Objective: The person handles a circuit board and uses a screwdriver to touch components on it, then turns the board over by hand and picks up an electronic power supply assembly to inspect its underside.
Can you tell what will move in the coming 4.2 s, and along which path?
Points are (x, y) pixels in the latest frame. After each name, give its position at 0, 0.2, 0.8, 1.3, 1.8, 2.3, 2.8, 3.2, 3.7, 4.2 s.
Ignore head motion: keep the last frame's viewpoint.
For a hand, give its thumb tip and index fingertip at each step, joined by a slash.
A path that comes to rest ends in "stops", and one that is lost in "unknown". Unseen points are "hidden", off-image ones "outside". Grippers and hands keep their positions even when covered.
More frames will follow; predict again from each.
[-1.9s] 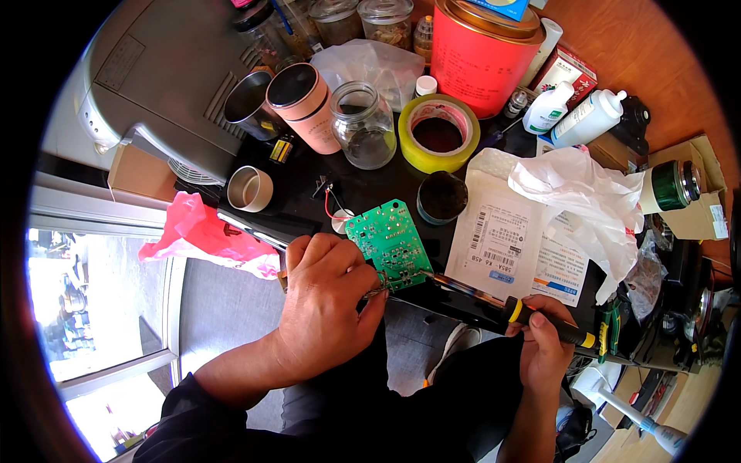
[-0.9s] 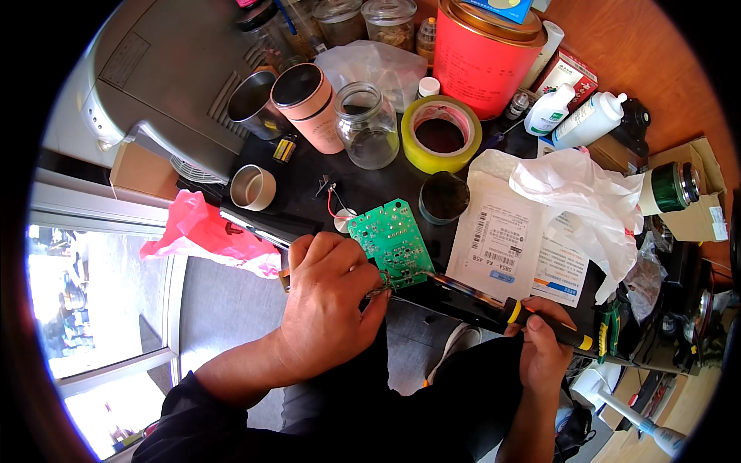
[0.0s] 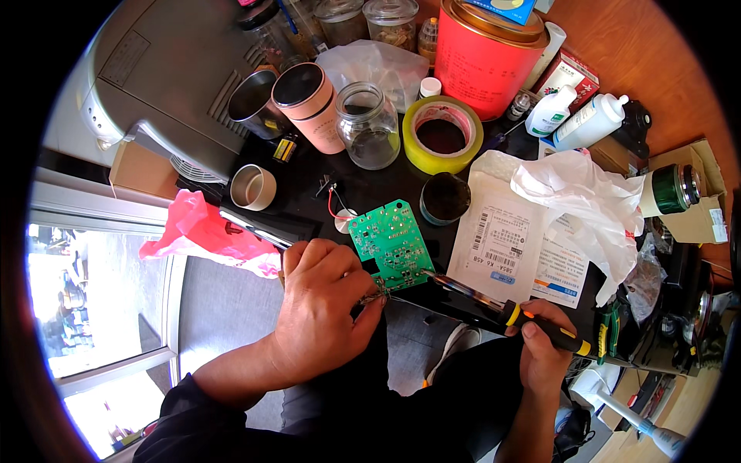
bundle of solder wire: (373, 294) (371, 295) (365, 296) (362, 300) (357, 300) (351, 297) (358, 249) (432, 186) (457, 165) (444, 168)
left hand: (373, 300)/(369, 297) (372, 300)/(368, 297) (372, 300)/(365, 295) (374, 304)/(365, 299) (368, 304)/(359, 300) (361, 304)/(349, 296) (371, 265)/(367, 247) (434, 185)/(425, 171) (447, 161)/(435, 155) (450, 150)/(441, 143)

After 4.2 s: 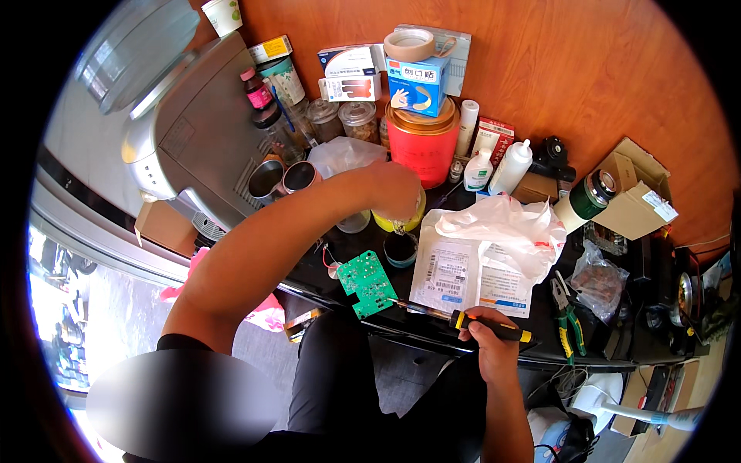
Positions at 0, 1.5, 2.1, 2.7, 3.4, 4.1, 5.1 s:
green circuit board with attached wires: (367, 284) (367, 284) (371, 287) (368, 281) (363, 278) (355, 283) (343, 288)
black and yellow soldering iron: (457, 319) (466, 314) (468, 316) (470, 314) (474, 314) (472, 316) (468, 346)
bundle of solder wire: (399, 226) (402, 240) stops
left hand: (403, 213)/(398, 209) (321, 267)/(325, 246) (344, 288)/(387, 268) (367, 294)/(338, 276) (370, 284)/(366, 277) (357, 290)/(365, 279) (347, 299)/(344, 282)
right hand: (472, 325)/(469, 313) (481, 317)/(478, 305) (485, 319)/(481, 306) (487, 318)/(483, 305) (491, 318)/(486, 303) (492, 318)/(485, 304) (488, 359)/(491, 336)

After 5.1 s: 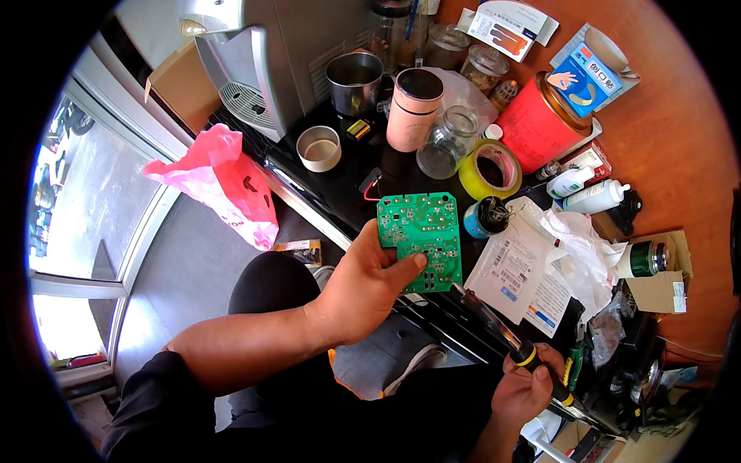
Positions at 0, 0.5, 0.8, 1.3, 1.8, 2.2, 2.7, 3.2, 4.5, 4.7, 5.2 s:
black and yellow soldering iron: (522, 352) (518, 351) (516, 353) (509, 359) (507, 358) (506, 358) (507, 359) (507, 360) (548, 361) (549, 365) (553, 364)
right hand: (545, 371)/(544, 348) (534, 374)/(537, 347) (525, 377)/(535, 353) (509, 383)/(527, 356) unknown

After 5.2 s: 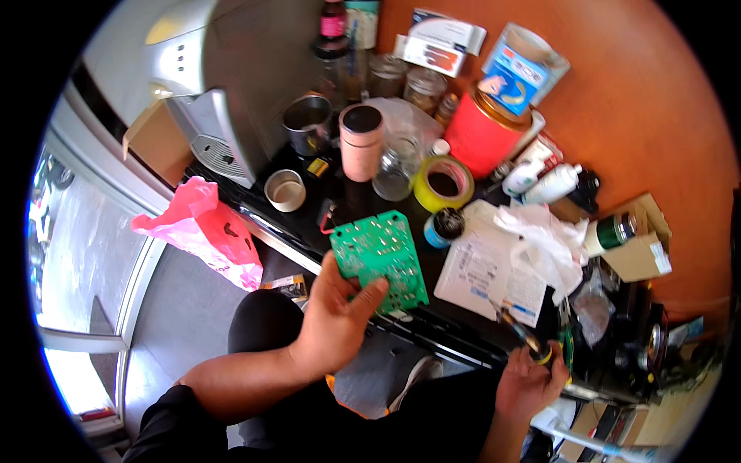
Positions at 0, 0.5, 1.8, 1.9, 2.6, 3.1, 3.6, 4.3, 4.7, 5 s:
green circuit board with attached wires: (380, 262) (348, 245) (330, 204) (326, 204) (346, 237) (336, 245) (332, 264) (349, 265) (341, 260) (363, 278)
black and yellow soldering iron: (535, 347) (588, 376) (399, 445) (398, 446) (401, 440) hidden hidden hidden hidden hidden
left hand: (383, 279)/(374, 251) (345, 256)/(352, 228) (328, 216)/(343, 198) (326, 214)/(339, 195) (338, 243)/(365, 231) (323, 222)/(360, 244) (314, 239)/(353, 260) (333, 238)/(367, 257) (327, 236)/(359, 251) (349, 256)/(380, 250)
right hand: (564, 358)/(551, 338) (610, 357)/(594, 366) (397, 441)/(399, 442) (394, 437)/(400, 442) (392, 434)/(406, 438) (500, 412)/(505, 413) (353, 337)/(371, 312) (369, 329)/(390, 307) (382, 325)/(405, 290) (408, 313)/(400, 295)

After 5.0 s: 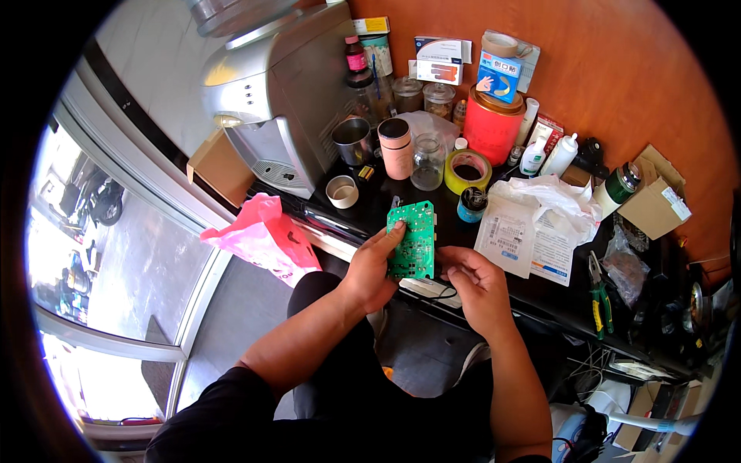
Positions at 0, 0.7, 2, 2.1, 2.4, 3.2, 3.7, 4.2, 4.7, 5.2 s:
green circuit board with attached wires: (411, 241) (417, 248) (351, 262) (351, 262) (359, 272) (375, 272) (377, 271) (375, 258) (356, 243) (361, 244)
left hand: (398, 222)/(422, 220) (403, 229)/(418, 225) (312, 216)/(402, 259) (311, 217)/(402, 260) (322, 225)/(407, 271) (349, 223)/(424, 274) (348, 220)/(425, 272) (337, 215)/(420, 246) (309, 212)/(394, 218) (319, 214)/(395, 218)
right hand: (447, 264)/(441, 252) (451, 263)/(431, 260) (430, 283)/(424, 285) (432, 282)/(424, 283) (472, 265)/(445, 248) (475, 260)/(463, 251) (470, 257)/(454, 251) (415, 296)/(411, 292) (396, 312)/(398, 306) (409, 307)/(407, 298)

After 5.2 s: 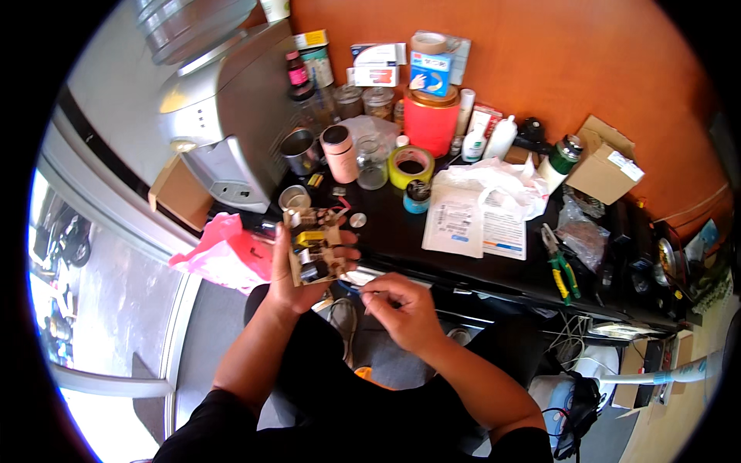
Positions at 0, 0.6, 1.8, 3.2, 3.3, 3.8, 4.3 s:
green circuit board with attached wires: (315, 244) (321, 248) (332, 268) (323, 248) (322, 248) (319, 247) (323, 253)
left hand: (273, 221)/(343, 217) (274, 232)/(342, 215) (289, 232)/(374, 242) (276, 217)/(353, 212) (276, 217)/(352, 213) (276, 215)/(351, 211) (280, 217)/(358, 219)
right hand: (368, 297)/(364, 289) (371, 300)/(367, 293) (363, 326)/(361, 322) (372, 289)/(374, 289) (371, 290)/(373, 288) (370, 297)/(363, 293) (369, 302)/(362, 298)

